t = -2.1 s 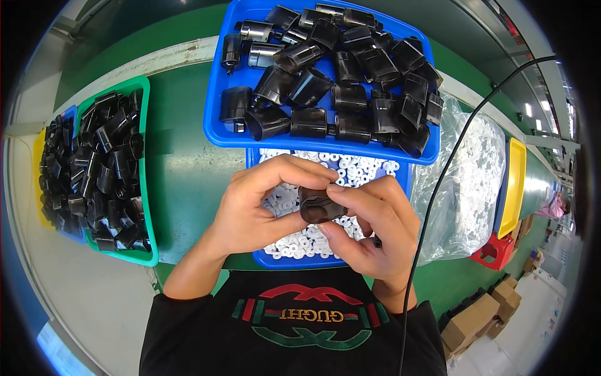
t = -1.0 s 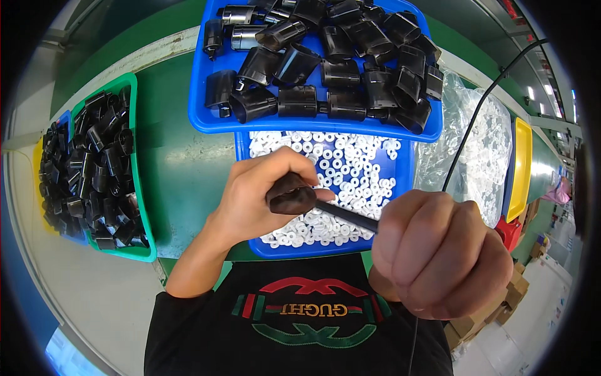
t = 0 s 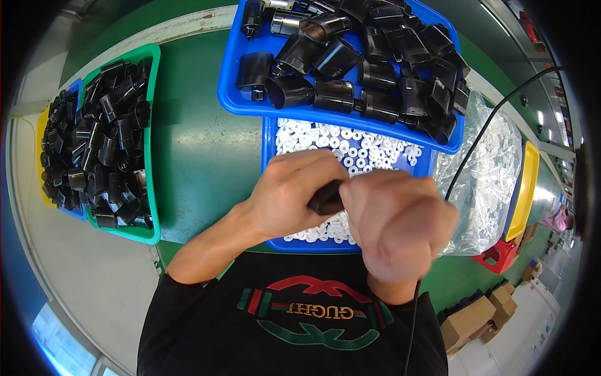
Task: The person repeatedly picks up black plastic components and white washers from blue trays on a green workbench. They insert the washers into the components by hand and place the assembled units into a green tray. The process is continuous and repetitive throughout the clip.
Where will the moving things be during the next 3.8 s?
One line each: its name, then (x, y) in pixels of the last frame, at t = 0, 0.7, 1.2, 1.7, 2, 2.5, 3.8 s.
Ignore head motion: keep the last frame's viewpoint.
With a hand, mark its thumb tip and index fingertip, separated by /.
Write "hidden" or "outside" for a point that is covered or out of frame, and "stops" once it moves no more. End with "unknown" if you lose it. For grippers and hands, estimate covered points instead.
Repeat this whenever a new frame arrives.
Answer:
black plastic housing: (327, 198) (329, 209) (316, 207) (356, 174) outside outside outside
black plastic housing: (252, 16) (252, 16) (252, 16) (252, 16) (252, 16) (252, 16) (304, 127)
left hand: (339, 200)/(339, 181) (341, 208)/(342, 188) (343, 203)/(335, 183) (306, 185)/(317, 141) outside outside (311, 155)/(302, 98)
right hand: (371, 239)/(392, 250) (361, 284)/(402, 290) (344, 275)/(377, 280) (362, 193)/(363, 190) (336, 169)/(336, 152) (334, 162)/(333, 148) (336, 178)/(342, 163)

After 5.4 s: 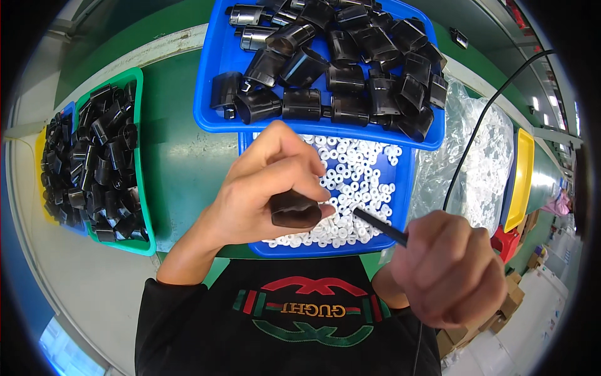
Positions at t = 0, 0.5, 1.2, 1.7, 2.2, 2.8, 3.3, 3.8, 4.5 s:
black plastic housing: (295, 210) (303, 203) (306, 206) (301, 198) (306, 203) (304, 196) (295, 199) (288, 202) (254, 222)
thin black rod tool: (380, 226) hidden hidden (334, 213) (329, 212) (323, 212) hidden hidden (389, 214)
left hand: (326, 213)/(324, 196) (323, 220)/(318, 193) (328, 221)/(316, 189) (319, 217)/(329, 184) (321, 229)/(330, 190) (317, 213)/(322, 178) (314, 224)/(318, 185) (318, 221)/(314, 183) (282, 233)/(283, 195)
right hand: (409, 296)/(424, 301) (341, 266)/(365, 283) (327, 245)/(355, 259) (397, 292)/(418, 297) (338, 259)/(367, 282) (367, 277)/(391, 280) (325, 263)/(359, 280) (313, 264)/(353, 279) (460, 292)/(456, 296)

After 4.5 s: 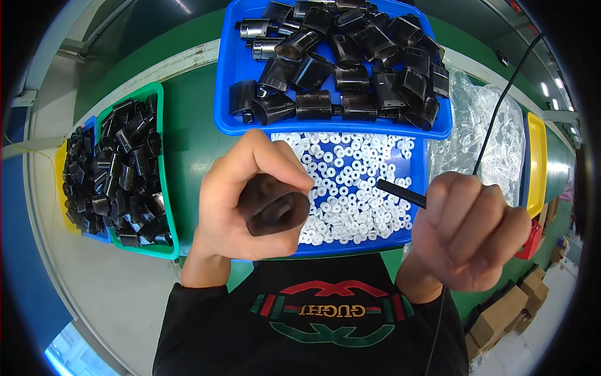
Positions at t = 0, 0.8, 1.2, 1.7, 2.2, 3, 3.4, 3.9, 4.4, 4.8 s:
black plastic housing: (273, 205) (308, 199) (303, 203) (298, 197) (267, 183) outside outside outside stops
black plastic housing: (254, 28) (254, 28) (254, 28) (254, 28) (254, 28) (254, 28) (254, 28) (258, 27) (249, 24) (320, 150)
thin black rod tool: (402, 193) hidden hidden hidden (406, 191) (392, 166) (392, 172) (396, 173) (401, 170) (384, 211)
left hand: (301, 223)/(300, 182) (313, 223)/(324, 186) (325, 227)/(327, 188) (330, 216)/(323, 182) (294, 198)/(286, 157) (216, 6)/(198, 1) (227, 10)/outside (246, 27)/(255, 8) (246, 40)/(252, 21) (333, 170)/(320, 134)
right hand: (480, 264)/(477, 273) (401, 288)/(421, 290) (329, 294)/(368, 283) (328, 280)/(373, 262) (441, 267)/(444, 269) (337, 176)/(340, 171) (336, 174)/(339, 173) (339, 178)/(343, 176) (341, 177)/(337, 167) (345, 190)/(350, 177)

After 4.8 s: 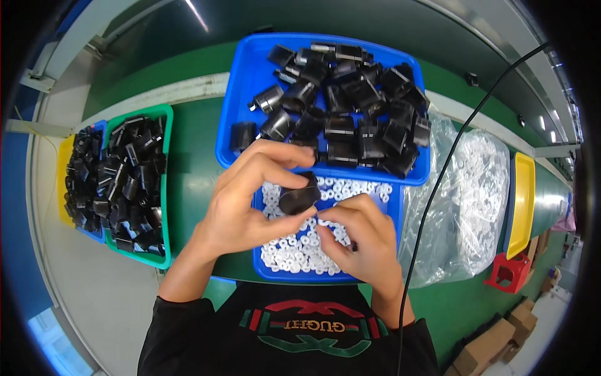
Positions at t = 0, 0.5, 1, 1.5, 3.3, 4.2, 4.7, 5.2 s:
black plastic housing: (300, 194) (282, 222) (287, 228) (312, 239) (289, 231) (334, 236) (329, 237) (325, 239)
thin black rod tool: (354, 246) (345, 271) (340, 266) (353, 215) (385, 270) (346, 243) (331, 245) (326, 246)
left hand: (310, 209)/(301, 181) (324, 238)/(293, 193) (325, 240)/(300, 199) (321, 247)/(325, 227) (301, 231)/(293, 225) (342, 252)/(338, 228) (336, 254)/(333, 229) (336, 257)/(331, 232)
right hand: (322, 226)/(326, 216) (295, 251)/(300, 231) (293, 250)/(303, 220) (359, 269)/(351, 275) (477, 332)/(463, 317) (382, 272)/(383, 297) (364, 279)/(375, 299) (353, 291)/(366, 306)

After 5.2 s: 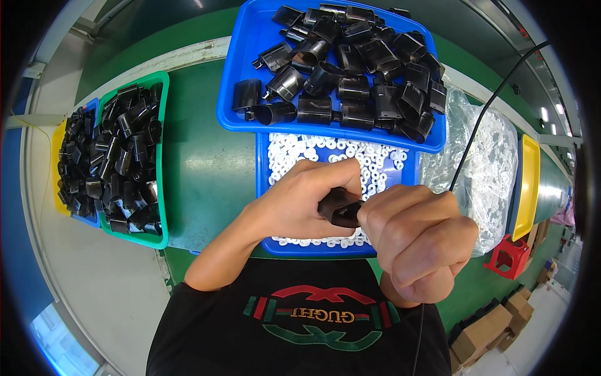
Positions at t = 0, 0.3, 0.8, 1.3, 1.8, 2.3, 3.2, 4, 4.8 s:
black plastic housing: (340, 208) (338, 209) (337, 229) (349, 219) (343, 208) (333, 216) (341, 211) (335, 209) (325, 211)
thin black rod tool: (349, 211) (350, 212) (387, 259) (387, 254) (380, 243) (389, 248) (357, 205) hidden (328, 194)
left hand: (352, 228)/(347, 199) (350, 224)/(346, 199) (345, 245)/(364, 175) (291, 263)/(309, 159) (311, 247)/(337, 174) (338, 239)/(359, 199) (351, 229)/(355, 205) (357, 231)/(352, 203) (342, 233)/(344, 207)
right hand: (382, 264)/(395, 281) (389, 291)/(400, 288) (327, 260)/(346, 210) (338, 239)/(350, 197) (327, 237)/(343, 191) (332, 241)/(342, 201) (491, 222)/(423, 270) (447, 227)/(403, 255) (374, 220)/(419, 212)

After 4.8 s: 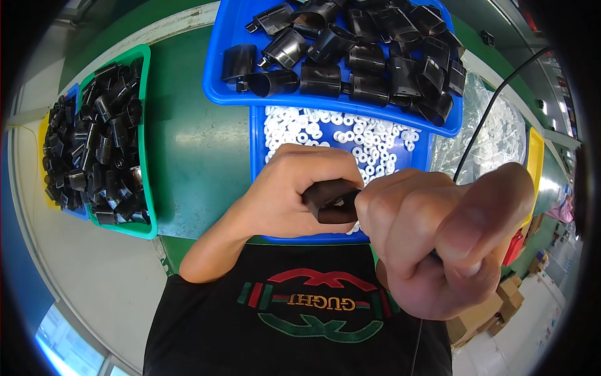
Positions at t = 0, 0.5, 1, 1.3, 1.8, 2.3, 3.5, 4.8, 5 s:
black plastic housing: (332, 201) (333, 201) (156, 210) (141, 264) (184, 151) outside outside stops
black plastic housing: hidden hidden outside outside outside outside outside (274, 149) (275, 152)
thin black rod tool: (349, 199) (404, 183) (439, 172) (421, 202) (408, 154) (398, 149) (394, 145) (398, 211) (399, 194)
left hand: (348, 222)/(352, 193) (356, 220)/(349, 191) (230, 192)/(198, 167) (206, 229)/(168, 198) (240, 151)/(189, 99) outside outside (281, 192)/(304, 84) (248, 146)/(312, 106)
right hand: (409, 238)/(465, 233) (450, 238)/(403, 227) (517, 263)/(500, 256) (395, 183)/(383, 158) (342, 169)/(348, 152) (339, 171)/(338, 163) (342, 166)/(335, 148) (329, 196)/(345, 157) (318, 223)/(344, 178)

